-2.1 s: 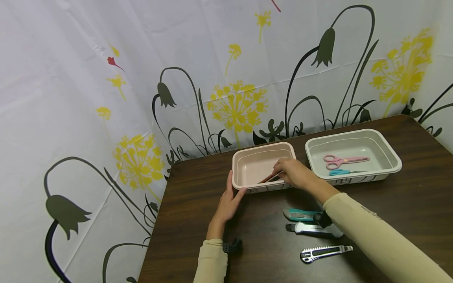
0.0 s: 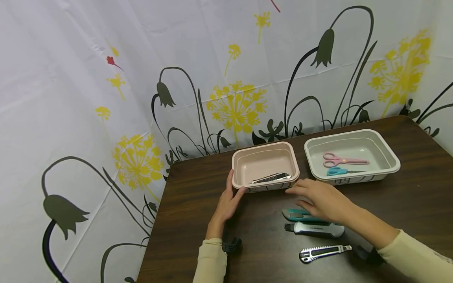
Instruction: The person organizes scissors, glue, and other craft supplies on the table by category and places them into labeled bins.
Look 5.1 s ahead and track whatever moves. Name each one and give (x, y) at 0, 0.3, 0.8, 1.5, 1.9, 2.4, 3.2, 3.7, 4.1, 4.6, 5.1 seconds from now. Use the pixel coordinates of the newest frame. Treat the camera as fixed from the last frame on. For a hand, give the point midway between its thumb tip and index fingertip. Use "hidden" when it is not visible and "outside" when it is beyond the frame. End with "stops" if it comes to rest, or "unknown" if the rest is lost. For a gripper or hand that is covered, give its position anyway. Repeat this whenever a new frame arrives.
silver utility knife with black ribbed grip: (325, 252) (325, 252) (323, 252) (324, 253) (325, 254) (326, 259) (311, 226) (299, 196) (288, 186) (281, 180) (277, 179)
right hand: (281, 197) (299, 233) (310, 249) (314, 250) (315, 254) (312, 265) (305, 223) (291, 195) (281, 185) (276, 178) (273, 179)

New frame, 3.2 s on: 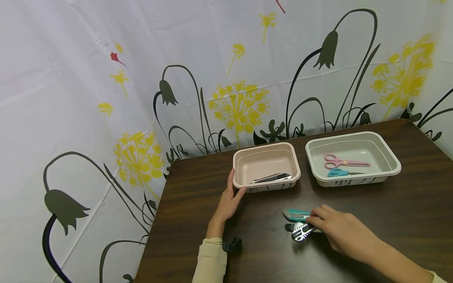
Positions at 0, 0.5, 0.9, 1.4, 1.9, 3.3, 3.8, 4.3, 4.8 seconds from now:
silver utility knife with black ribbed grip: (311, 226) (300, 196) (289, 186) (282, 180) (278, 179) (272, 183) stops
large white utility knife with black tip: (291, 228) (291, 228) (291, 228) (291, 228) (291, 228) (291, 228) (291, 228) (291, 228) (317, 228)
right hand: (305, 223) (292, 195) (282, 185) (277, 178) (274, 179) (269, 181) (273, 181) (295, 209) (305, 230)

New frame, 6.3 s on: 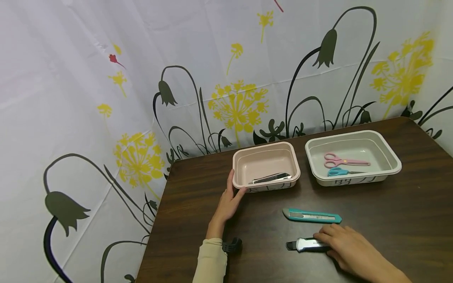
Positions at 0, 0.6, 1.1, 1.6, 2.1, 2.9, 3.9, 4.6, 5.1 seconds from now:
large white utility knife with black tip: (316, 245) (310, 251) (302, 224) (291, 202) (282, 184) (274, 179) stops
right hand: (310, 243) (304, 245) (297, 220) (285, 200) (276, 184) (265, 177) (267, 178) (277, 176) (294, 195)

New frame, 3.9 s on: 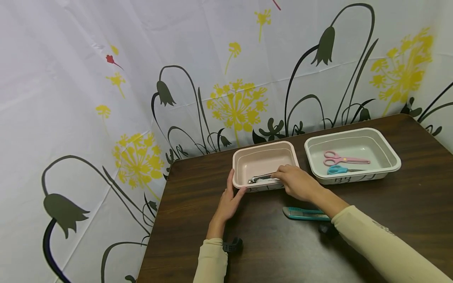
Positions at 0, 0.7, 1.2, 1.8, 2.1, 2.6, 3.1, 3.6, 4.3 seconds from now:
teal utility knife: (311, 215) (311, 215) (311, 215) (310, 216) (309, 216) (309, 218) (315, 230) (314, 231) (291, 198)
right hand: (266, 177) (276, 175) (294, 193) (300, 214) (301, 214) (303, 216) (308, 224) (308, 225) (290, 192)

